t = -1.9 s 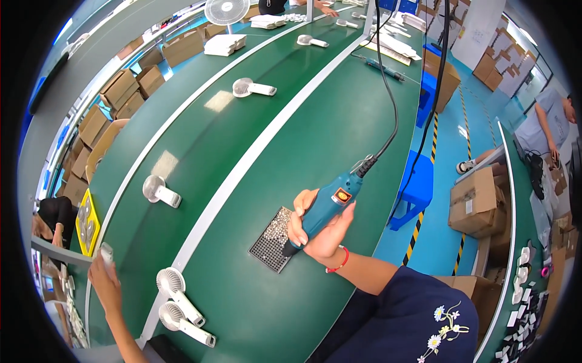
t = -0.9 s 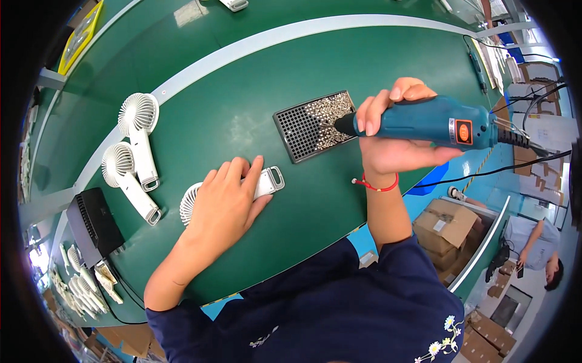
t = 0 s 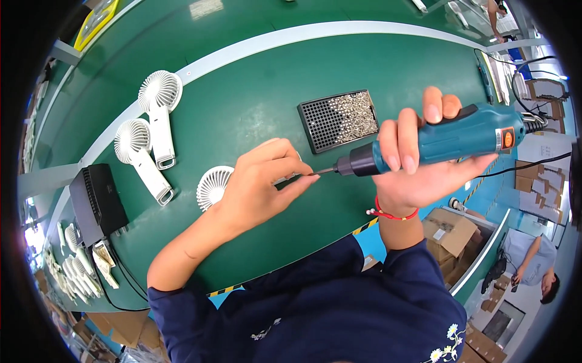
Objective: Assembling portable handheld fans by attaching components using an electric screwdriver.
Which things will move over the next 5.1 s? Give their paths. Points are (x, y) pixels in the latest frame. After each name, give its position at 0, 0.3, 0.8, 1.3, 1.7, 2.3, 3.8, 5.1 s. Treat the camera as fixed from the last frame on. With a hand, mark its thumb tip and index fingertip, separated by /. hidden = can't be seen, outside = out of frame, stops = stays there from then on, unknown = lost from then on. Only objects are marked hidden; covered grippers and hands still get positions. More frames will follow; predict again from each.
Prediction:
teal electric screwdriver: (441, 141) (443, 145) (406, 165) (389, 135) (348, 116) (441, 110) (417, 164) (408, 170)
left hand: (307, 183)/(306, 172) (302, 184)/(305, 177) (287, 176)/(291, 157) (285, 171)/(284, 151) (288, 167)/(285, 149) (286, 170)/(280, 153) (290, 176)/(294, 158) (284, 175)/(289, 159)
right hand: (499, 154)/(454, 115) (499, 158)/(455, 122) (468, 214)/(374, 136) (446, 204)/(324, 112) (427, 155)/(289, 108) (481, 148)/(428, 83) (466, 220)/(371, 131) (452, 225)/(373, 132)

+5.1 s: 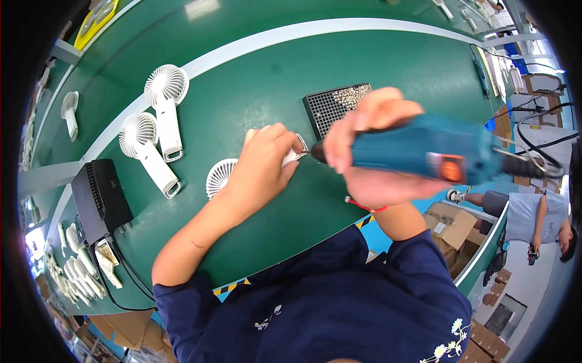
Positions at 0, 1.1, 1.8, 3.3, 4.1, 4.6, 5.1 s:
teal electric screwdriver: (414, 150) (381, 107) (443, 129) (429, 165) (376, 172) (361, 173) (432, 112)
white handheld fan: (255, 165) outside stops
white handheld fan: (70, 113) (57, 133) (82, 78) (238, 183) (237, 179) stops
left hand: (291, 166)/(297, 150) (83, 100)/(78, 99) (153, 40)/(147, 2) (301, 202)/(299, 193) (278, 183)/(282, 162) (276, 179)/(282, 161) (272, 175)/(281, 159)
right hand: (457, 201)/(381, 116) (455, 118)/(416, 82) (465, 134)/(429, 103) (485, 173)/(436, 148) (432, 221)/(327, 143) (436, 210)/(335, 132) (478, 153)/(417, 88)

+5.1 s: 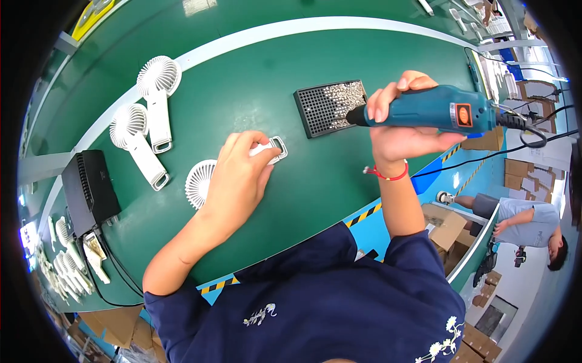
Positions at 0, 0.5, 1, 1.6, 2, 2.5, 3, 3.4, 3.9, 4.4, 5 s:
teal electric screwdriver: (427, 109) (431, 120) (415, 132) (372, 107) (341, 106) (396, 113) (427, 109) (417, 107) (427, 122) (426, 109) (424, 124)
white handheld fan: (233, 171) (231, 173) (230, 171) (227, 170) (224, 171) (222, 175) (202, 40) (178, 6) outside stops
white handheld fan: (158, 98) (158, 98) (158, 98) (158, 98) (158, 98) (158, 98) (158, 98) (158, 98) (168, 101) (224, 167) (230, 163)
left hand: (267, 168)/(276, 152) (274, 168)/(279, 145) (287, 177)/(284, 168) (272, 166)/(268, 149) (271, 165)/(265, 152) (271, 167)/(264, 148) (243, 54)/(243, 35) (186, 15)/outside (166, 109)/(181, 91) (239, 179)/(235, 145) (283, 184)/(278, 174)
right hand: (472, 150)/(414, 85) (482, 154)/(424, 89) (485, 160)/(417, 101) (439, 141)/(302, 90) (404, 139)/(274, 102) (458, 156)/(367, 85) (475, 129)/(432, 83) (462, 119)/(416, 81) (469, 138)/(424, 102) (481, 128)/(423, 82) (481, 141)/(405, 93)

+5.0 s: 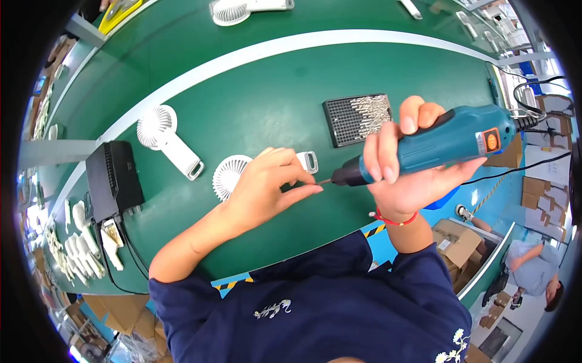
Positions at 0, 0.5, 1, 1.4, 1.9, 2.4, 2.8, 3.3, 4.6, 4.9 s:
teal electric screwdriver: (435, 145) (421, 152) (385, 137) (369, 137) (398, 138) (403, 139) (382, 128) (379, 127) (384, 156) (382, 158)
white handheld fan: (261, 172) (255, 181) (254, 180) (255, 179) (255, 178) (247, 181) (244, 181) (240, 183) (248, 184) (245, 184)
left hand: (309, 194)/(304, 185) (297, 191)/(292, 182) (293, 181)/(293, 163) (293, 179)/(294, 160) (294, 179)/(295, 159) (279, 185)/(284, 159) (276, 185)/(278, 159) (271, 188)/(272, 162) (285, 190)/(286, 174) (282, 189)/(279, 179)
right hand: (484, 159)/(419, 120) (463, 171)/(376, 134) (445, 176)/(336, 121) (428, 177)/(315, 122) (452, 174)/(349, 113) (454, 178)/(377, 115) (435, 154)/(355, 107) (434, 147)/(353, 104) (436, 205)/(326, 133) (433, 216)/(326, 141)

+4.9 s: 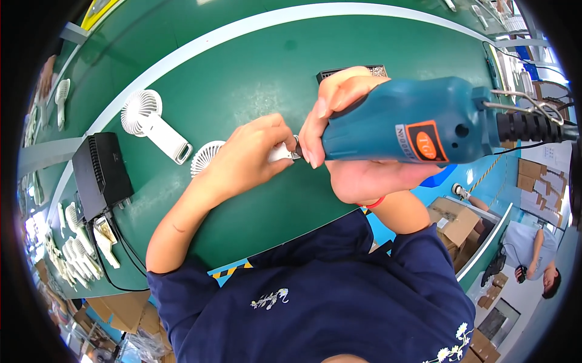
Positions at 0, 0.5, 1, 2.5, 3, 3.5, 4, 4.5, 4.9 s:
teal electric screwdriver: (405, 123) (390, 144) (467, 134) (450, 112) (483, 124) (458, 147) (398, 138) (346, 106) (456, 111)
white handheld fan: (244, 154) (243, 160) (228, 160) outside stops
white handheld fan: (154, 125) (154, 125) (154, 125) (242, 151) (246, 152) (246, 152) (240, 156) (237, 158) (227, 159)
left hand: (284, 161)/(281, 149) (288, 161)/(287, 147) (278, 158)/(289, 136) (271, 159)/(269, 129) (320, 159)/(322, 134) (295, 164)/(293, 156) (286, 157)/(287, 133) (279, 155)/(278, 134) (268, 156)/(268, 136)
right hand: (457, 193)/(340, 100) (446, 182)/(316, 117) (518, 178)/(484, 108) (486, 154)/(437, 84) (535, 151)/(495, 96) (510, 184)/(440, 119) (471, 191)/(341, 86) (422, 155)/(281, 96) (501, 162)/(444, 78)

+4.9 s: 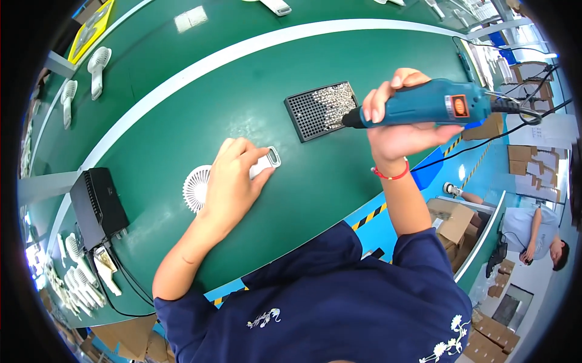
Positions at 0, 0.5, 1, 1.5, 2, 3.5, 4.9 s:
teal electric screwdriver: (423, 104) (426, 125) (403, 130) (357, 162) (308, 160) (387, 109) (349, 131)
white handheld fan: (229, 176) (224, 183) (221, 182) (215, 183) (211, 192) (203, 9) (203, 9)
white handheld fan: (97, 70) (97, 70) (97, 70) (97, 70) (97, 70) (170, 113) (213, 183)
left hand: (266, 171)/(265, 152) (268, 175)/(264, 152) (278, 191)/(276, 181) (261, 187)/(262, 172) (253, 183)/(253, 163) (184, 129)/(184, 93) (255, 194)/(251, 187)
right hand: (472, 138)/(408, 79) (477, 155)/(416, 92) (479, 153)/(368, 108) (420, 178)/(274, 144) (339, 174)/(254, 147) (431, 141)/(371, 87) (428, 144)/(319, 121)

